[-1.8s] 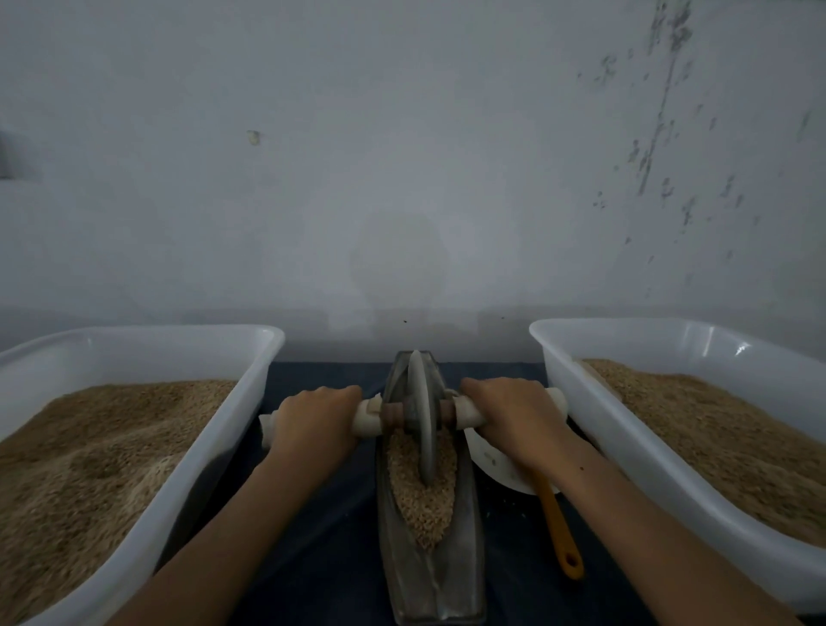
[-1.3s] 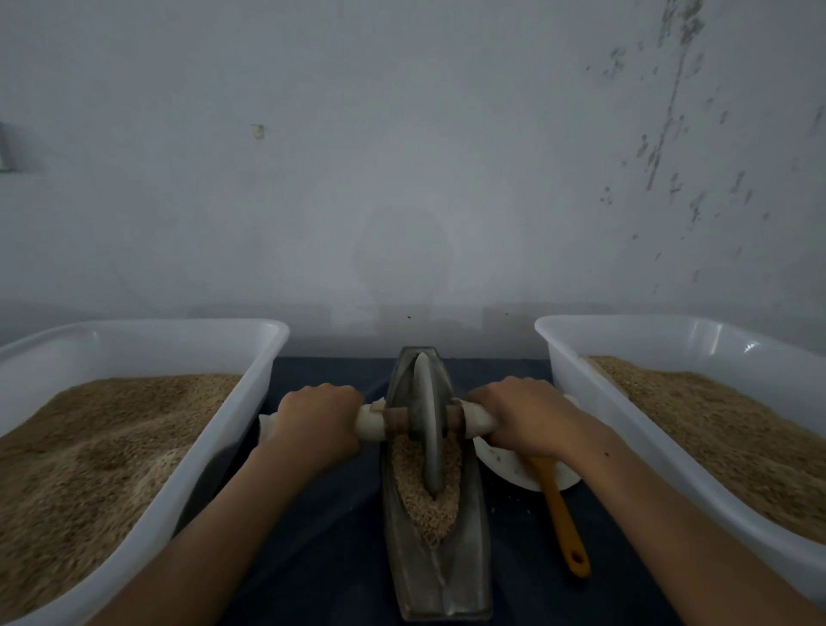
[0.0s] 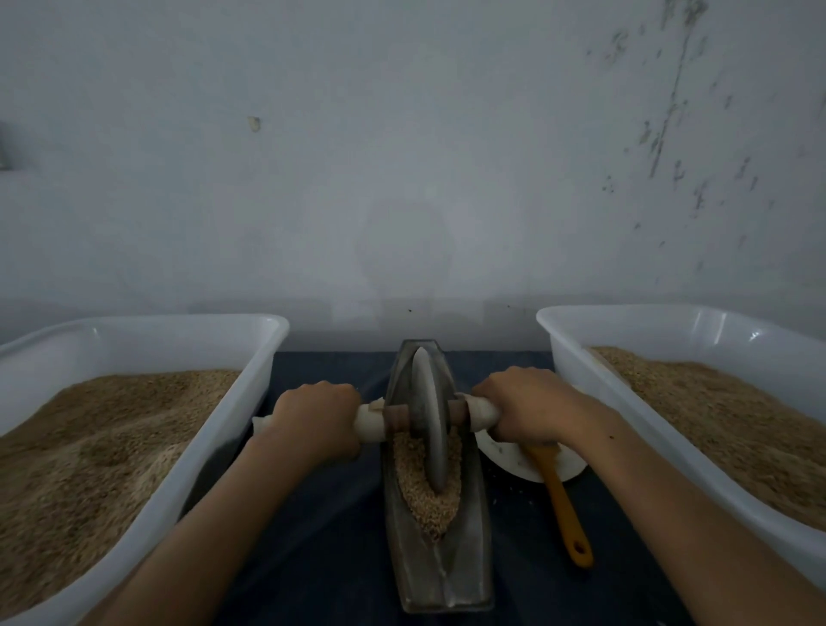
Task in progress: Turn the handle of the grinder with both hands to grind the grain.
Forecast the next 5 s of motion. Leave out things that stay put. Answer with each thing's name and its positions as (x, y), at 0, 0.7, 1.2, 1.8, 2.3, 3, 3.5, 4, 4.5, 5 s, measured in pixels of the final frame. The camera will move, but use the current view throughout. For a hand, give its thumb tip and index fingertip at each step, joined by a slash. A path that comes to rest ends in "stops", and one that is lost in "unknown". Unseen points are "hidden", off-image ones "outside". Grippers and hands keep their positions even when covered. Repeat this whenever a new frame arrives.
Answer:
left hand: (353, 438)/(352, 415) (355, 441)/(352, 418) (363, 405)/(358, 396) (367, 403)/(362, 389) (355, 432)/(351, 414) (356, 436)/(353, 415) (357, 429)/(353, 414) (368, 399)/(362, 392) (355, 437)/(352, 412) (357, 422)/(354, 406)
right hand: (489, 420)/(477, 415) (487, 415)/(474, 411) (481, 401)/(475, 395) (481, 402)/(473, 393) (486, 412)/(470, 405) (489, 423)/(478, 418) (483, 406)/(474, 402) (480, 399)/(477, 395) (489, 422)/(479, 419) (485, 409)/(478, 405)

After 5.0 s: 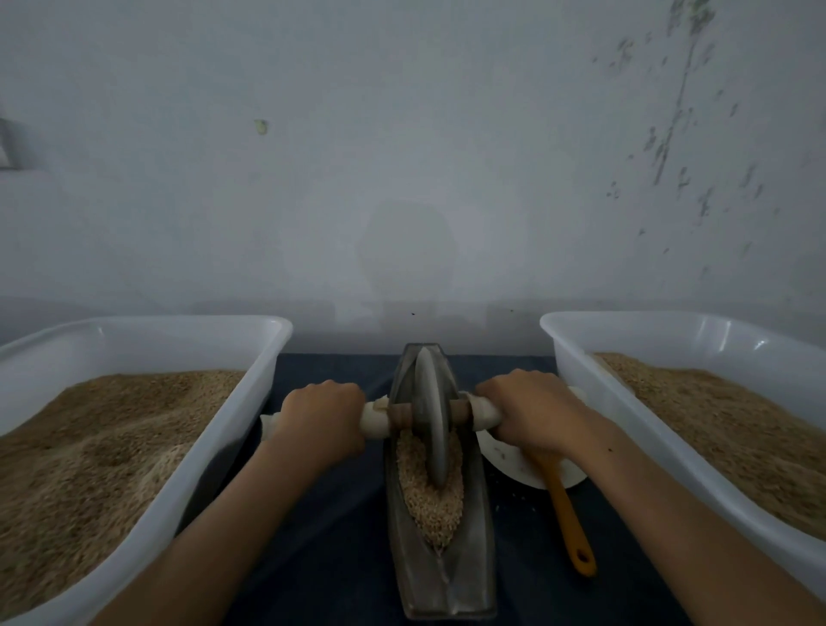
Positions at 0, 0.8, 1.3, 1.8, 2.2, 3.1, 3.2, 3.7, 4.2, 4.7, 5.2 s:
left hand: (360, 425)/(356, 409) (355, 448)/(353, 418) (365, 404)/(361, 394) (364, 419)/(359, 407) (360, 428)/(355, 412) (359, 436)/(354, 415) (362, 423)/(358, 411) (361, 428)/(356, 410) (366, 403)/(361, 400) (358, 430)/(357, 409) (359, 436)/(356, 415)
right hand: (488, 414)/(481, 410) (492, 426)/(479, 419) (482, 399)/(481, 398) (485, 413)/(479, 409) (492, 425)/(483, 421) (493, 443)/(479, 425) (491, 428)/(484, 424) (490, 421)/(484, 419) (482, 399)/(481, 398) (494, 434)/(484, 427) (486, 411)/(480, 409)

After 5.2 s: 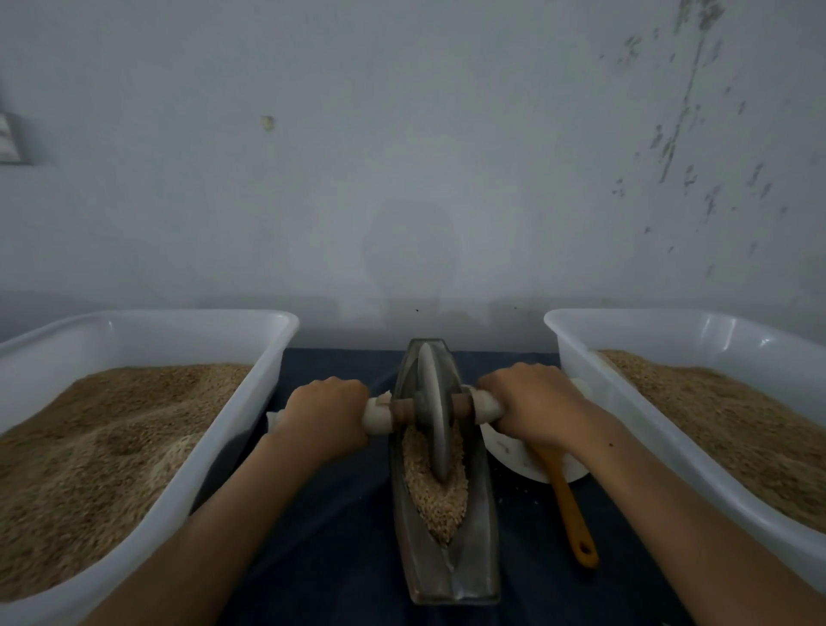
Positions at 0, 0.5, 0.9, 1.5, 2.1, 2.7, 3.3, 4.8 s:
left hand: (364, 429)/(361, 408) (374, 398)/(367, 388) (361, 426)/(360, 408) (367, 409)/(365, 395) (373, 401)/(368, 391) (367, 419)/(362, 404) (365, 430)/(362, 406) (364, 435)/(361, 410)
right hand: (490, 406)/(484, 403) (486, 393)/(488, 394) (497, 432)/(484, 420) (490, 411)/(487, 408) (485, 391)/(487, 392) (490, 402)/(483, 401) (498, 435)/(485, 424) (498, 433)/(485, 423)

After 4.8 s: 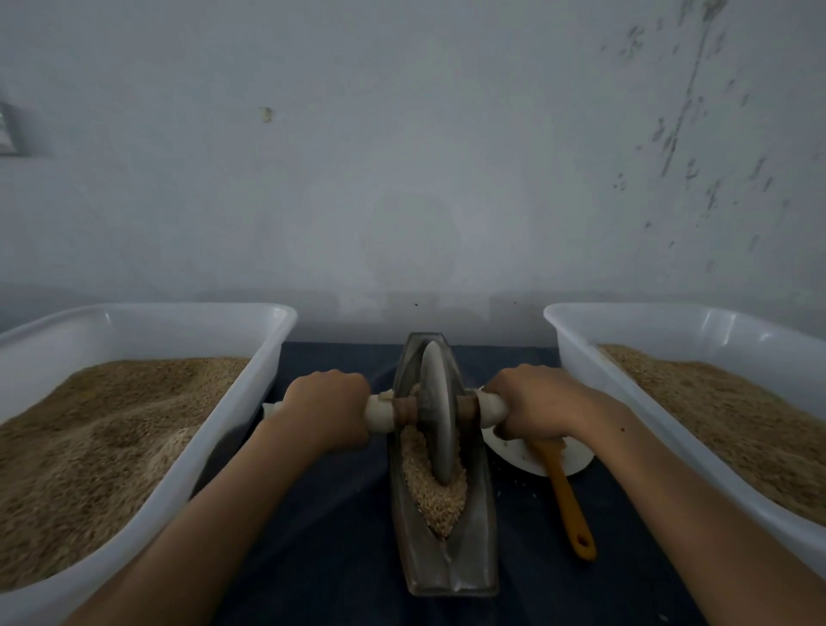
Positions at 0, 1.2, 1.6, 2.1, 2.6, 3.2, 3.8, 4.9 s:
metal grinding wheel with two side handles: (439, 410) (439, 397) (442, 407) (442, 407) (438, 394) (434, 402) (436, 405) (431, 394)
left hand: (363, 428)/(360, 403) (367, 397)/(365, 385) (364, 408)/(361, 392) (367, 403)/(367, 388) (371, 384)/(370, 374) (364, 409)/(362, 396) (361, 413)/(360, 403) (364, 396)/(362, 394)
right hand: (496, 426)/(483, 416) (486, 399)/(486, 401) (495, 421)/(487, 418) (496, 428)/(486, 420) (488, 396)/(489, 401) (488, 400)/(485, 401) (485, 421)/(484, 412) (482, 388)/(483, 391)

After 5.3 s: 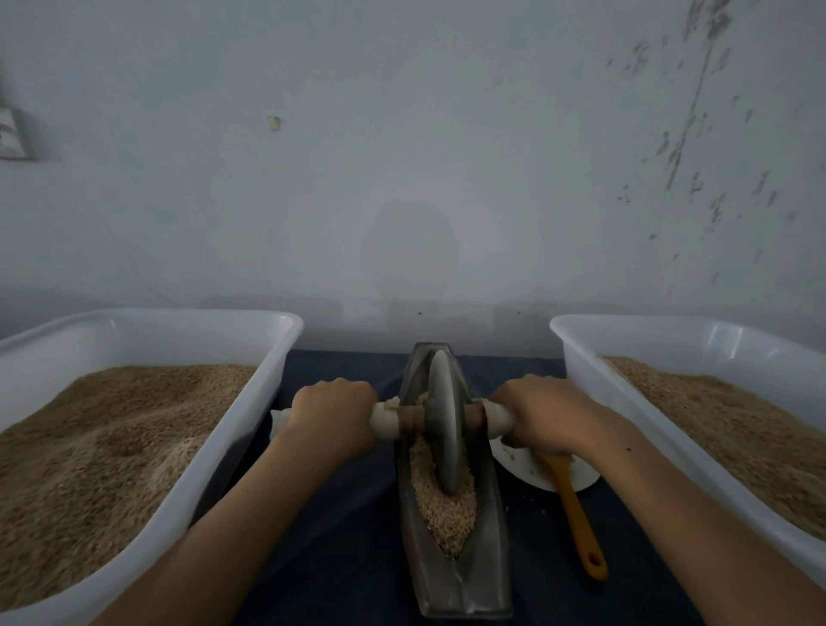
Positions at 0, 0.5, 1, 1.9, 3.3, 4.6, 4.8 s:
left hand: (368, 425)/(365, 409) (367, 421)/(364, 404) (371, 412)/(369, 400) (375, 418)/(369, 402) (379, 401)/(375, 393) (371, 423)/(369, 407) (376, 404)/(371, 393)
right hand: (502, 427)/(489, 420) (499, 413)/(489, 414) (493, 401)/(490, 403) (493, 402)/(492, 404) (500, 401)/(497, 407) (504, 423)/(495, 419) (494, 396)/(491, 399)

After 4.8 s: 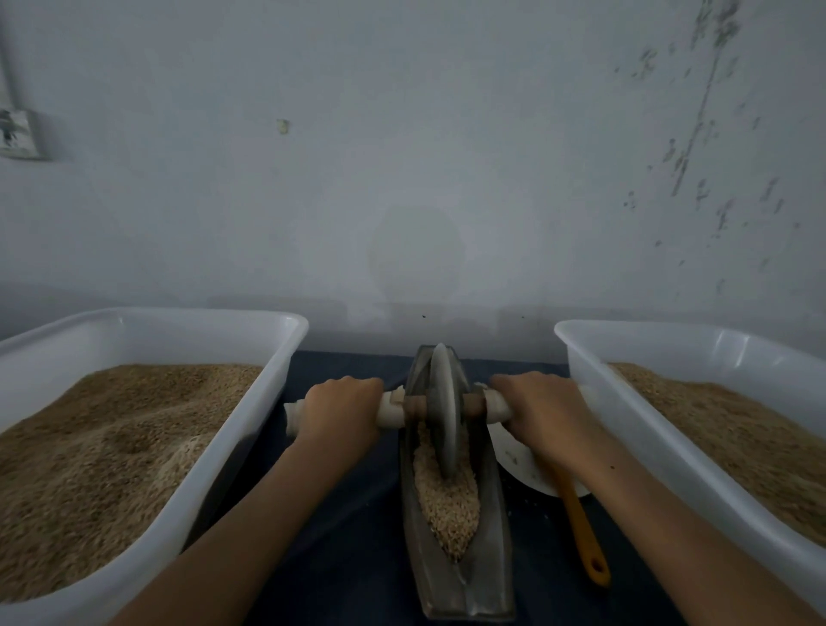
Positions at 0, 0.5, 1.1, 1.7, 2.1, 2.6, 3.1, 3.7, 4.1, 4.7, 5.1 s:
metal grinding wheel with two side handles: (444, 408) (449, 421) (450, 423) (446, 417) (448, 413) (448, 424) (443, 416) (442, 408) (446, 425) (445, 419) (441, 416)
left hand: (380, 406)/(375, 395) (374, 427)/(369, 412) (373, 437)/(370, 415) (373, 426)/(370, 409) (378, 410)/(378, 400) (371, 437)/(367, 414) (374, 433)/(369, 413) (379, 409)/(376, 402) (371, 446)/(371, 417) (373, 426)/(372, 409) (373, 428)/(372, 413)
right hand: (498, 400)/(494, 402) (510, 432)/(501, 426) (513, 440)/(502, 430) (503, 424)/(502, 419) (508, 420)/(505, 420) (512, 445)/(502, 429) (508, 414)/(501, 415) (500, 403)/(498, 404) (512, 445)/(503, 428) (509, 430)/(500, 422) (504, 412)/(502, 411)

